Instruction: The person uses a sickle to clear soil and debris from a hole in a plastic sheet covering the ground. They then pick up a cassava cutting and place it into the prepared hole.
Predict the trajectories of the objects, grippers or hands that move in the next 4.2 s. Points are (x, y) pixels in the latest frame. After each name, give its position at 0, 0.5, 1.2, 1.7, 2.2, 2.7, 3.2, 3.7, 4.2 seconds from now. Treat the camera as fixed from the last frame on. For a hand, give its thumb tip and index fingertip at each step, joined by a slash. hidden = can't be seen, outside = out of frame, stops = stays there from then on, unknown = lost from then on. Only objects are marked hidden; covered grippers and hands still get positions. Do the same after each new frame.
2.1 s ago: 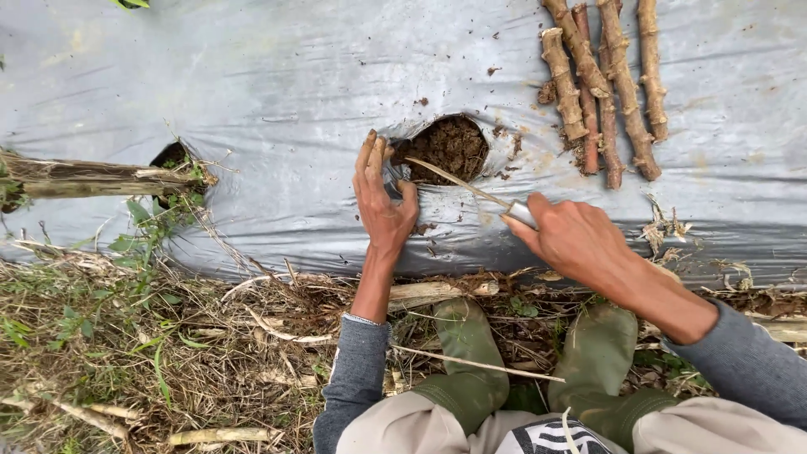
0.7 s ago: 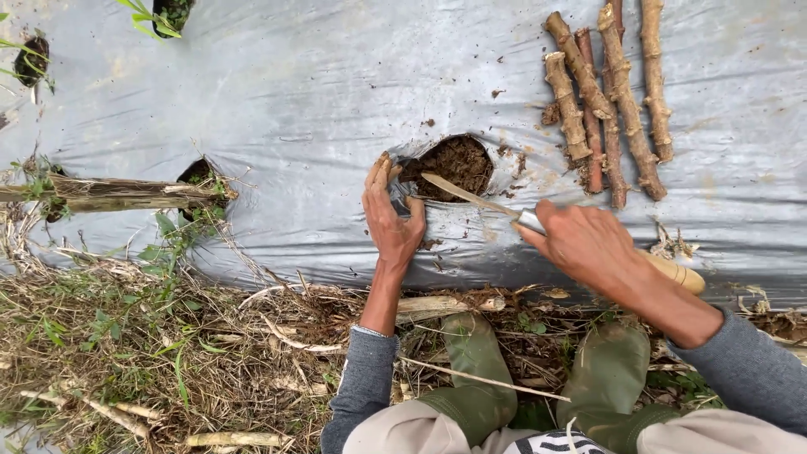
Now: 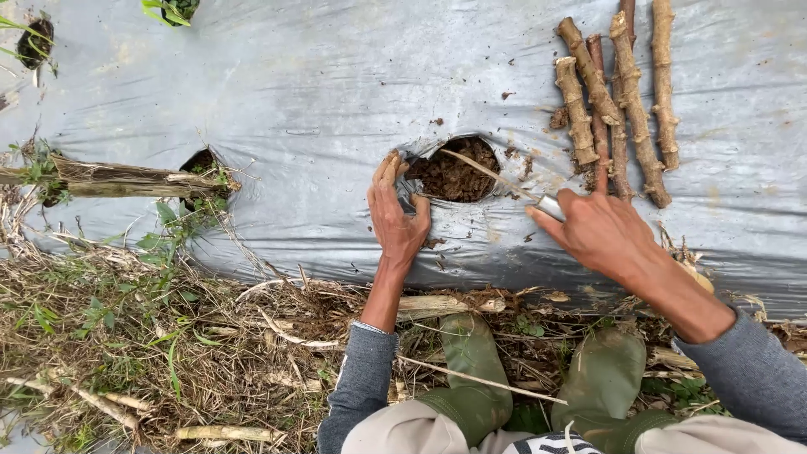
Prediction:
sickle with wooden handle: (530, 195) (541, 222) (528, 213) (563, 224) (581, 210) (541, 209) (557, 223) (531, 224) (534, 223)
left hand: (410, 194)/(395, 161) (412, 192)/(395, 161) (418, 191)/(401, 159) (419, 194)/(411, 160) stops
right hand: (532, 217)/(572, 224) (544, 245)/(581, 242) (532, 236)/(558, 254) (564, 250)/(587, 263) (566, 231)/(586, 253) (538, 229)/(555, 259) (559, 246)/(577, 274) (533, 257)/(553, 265) (542, 252)/(560, 264)

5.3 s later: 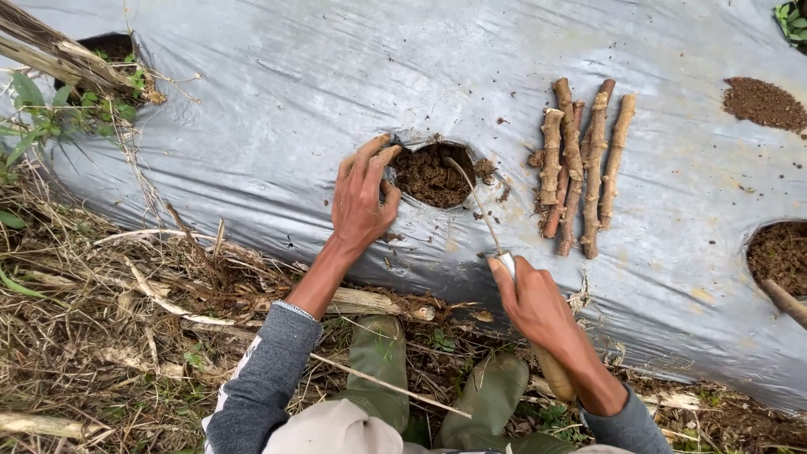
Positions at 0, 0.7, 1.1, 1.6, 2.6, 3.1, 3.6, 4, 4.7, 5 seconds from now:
sickle with wooden handle: (496, 242) (573, 257) (572, 262) (520, 264) (512, 246) (529, 255) (492, 242) (483, 241) (511, 256) (510, 264)
left hand: (383, 183)/(397, 150) (464, 186)/(469, 158) (438, 175)/(458, 162) (399, 205)/(402, 195) (386, 198)/(400, 203) (387, 201)/(397, 200) (385, 201)/(396, 200) (385, 200)/(394, 199) (407, 198)/(407, 173) (443, 185)/(446, 169)
right hand: (499, 271)/(507, 291) (563, 285)/(556, 292) (563, 293)/(564, 315) (521, 292)/(543, 295) (517, 264)/(532, 277) (525, 281)/(550, 289) (492, 263)/(520, 267) (484, 261)/(515, 270) (506, 282)/(515, 300) (507, 289)/(516, 288)

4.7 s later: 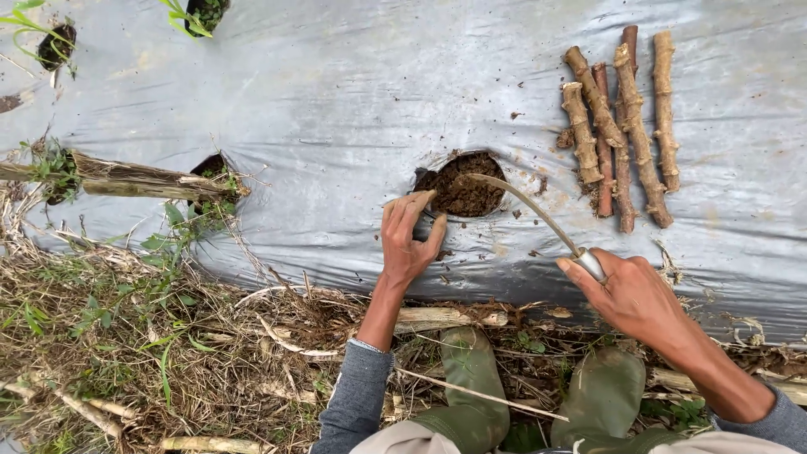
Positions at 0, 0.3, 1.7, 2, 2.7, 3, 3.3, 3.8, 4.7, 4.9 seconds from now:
sickle with wooden handle: (570, 245) (570, 253) (646, 209) (621, 209) (529, 179) stops
clump of brown soil: hidden hidden hidden hidden hidden hidden hidden (494, 182) (370, 167) (371, 167)
left hand: (444, 215)/(435, 194) (471, 196)/(468, 180) (564, 151)/(566, 126) (529, 162)/(537, 146) (496, 202)/(493, 176) (488, 211)/(491, 185) (483, 206)/(494, 190) (485, 197)/(497, 189) (373, 186)/(367, 161) (380, 185)/(365, 181)
right hand: (569, 273)/(588, 289) (570, 280)/(585, 276) (627, 237)/(635, 261) (604, 240)/(616, 256) (527, 206)/(556, 194) (524, 199)/(554, 196) (527, 196)/(555, 196) (536, 193)/(560, 195) (531, 190)/(558, 201) (530, 190)/(555, 203)

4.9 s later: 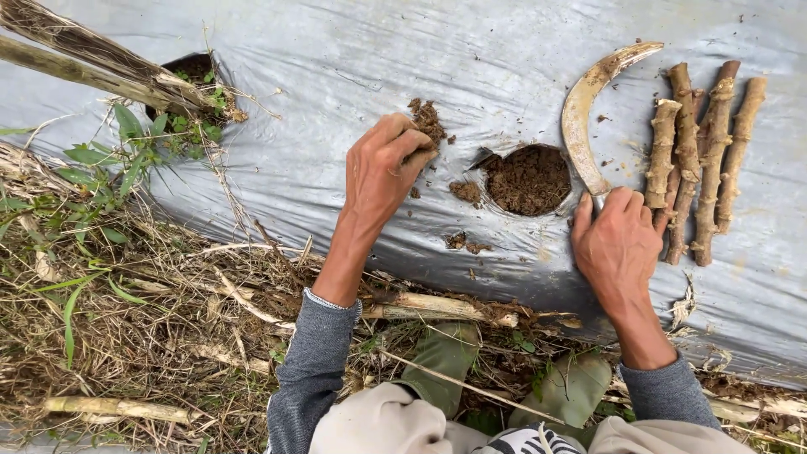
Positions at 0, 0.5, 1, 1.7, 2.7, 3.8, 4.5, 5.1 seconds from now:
sickle with wooden handle: (594, 182) (591, 182) (594, 182) (656, 268) (600, 245) (575, 261) (588, 270) (589, 272)
left hand: (437, 150)/(426, 143) (465, 200)/(468, 183) (439, 152)/(445, 136) (513, 208)/(499, 201) (508, 226)/(498, 220) (502, 236)/(498, 233) (500, 232)/(491, 233) (500, 229)/(487, 234)
right hand: (587, 195)/(608, 214) (583, 197)/(605, 214) (585, 195)/(608, 213) (644, 303)/(653, 299) (587, 267)/(600, 287) (576, 282)/(600, 286) (582, 298)/(605, 302) (580, 299)/(597, 296)

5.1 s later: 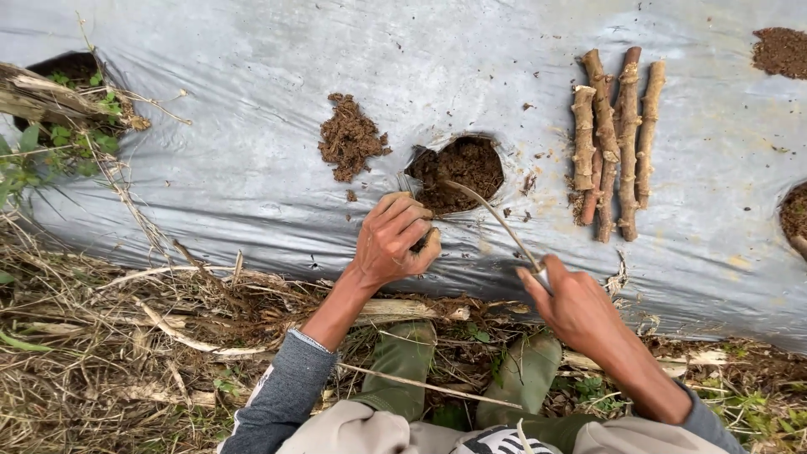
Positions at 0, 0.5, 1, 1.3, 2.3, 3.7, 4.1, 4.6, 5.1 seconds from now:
sickle with wooden handle: (530, 259) (533, 267) (576, 231) (564, 203) (546, 214) (541, 211) (553, 230) (516, 267) (511, 277)
left hand: (439, 225)/(427, 232) (438, 224)/(428, 231) (460, 198)/(458, 177) (477, 202)/(477, 160) (443, 209)/(456, 184) (364, 130)/(397, 103) (403, 126)/(392, 116) (431, 228)/(430, 215) (427, 229)/(428, 216)
right hand: (523, 286)/(539, 281) (531, 281)/(545, 287) (548, 244)/(546, 276) (544, 214)/(544, 242) (528, 231)/(537, 249) (521, 225)/(535, 241) (546, 255)/(550, 260) (515, 289)/(525, 298) (511, 300)/(515, 307)

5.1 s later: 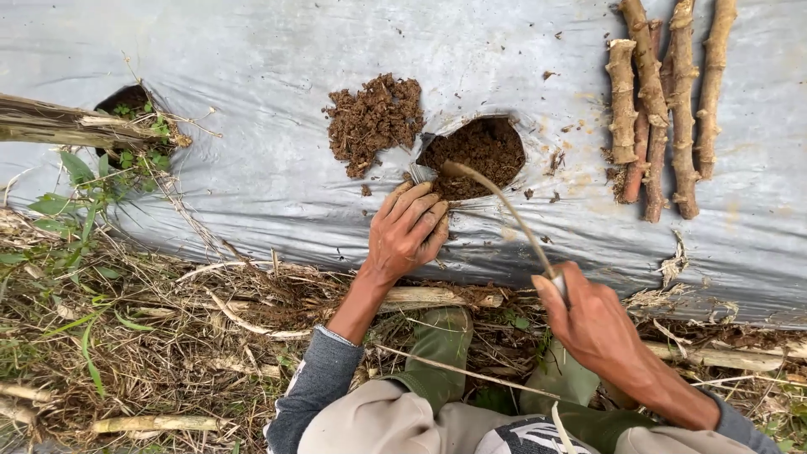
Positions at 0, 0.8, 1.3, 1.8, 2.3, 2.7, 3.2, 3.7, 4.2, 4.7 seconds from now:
sickle with wooden handle: (546, 262) (527, 267) (561, 280) (520, 261) (537, 266) (553, 267) (543, 261) (564, 251) (610, 238) (631, 249)
left hand: (448, 218)/(447, 205) (446, 216)/(446, 204) (445, 215)/(446, 205) (439, 212)/(446, 209) (442, 218)/(443, 205) (437, 216)/(442, 206) (440, 216)/(445, 205) (438, 217)/(443, 205) (451, 185)/(455, 164) (443, 174)/(436, 183)
right hand: (545, 288)/(552, 295) (532, 293)/(542, 293) (557, 307)/(577, 305) (515, 285)/(535, 278) (535, 286)/(554, 285) (557, 291)/(585, 286) (546, 284)/(578, 277) (562, 272)/(595, 264) (599, 265)/(605, 275) (615, 275)/(623, 289)

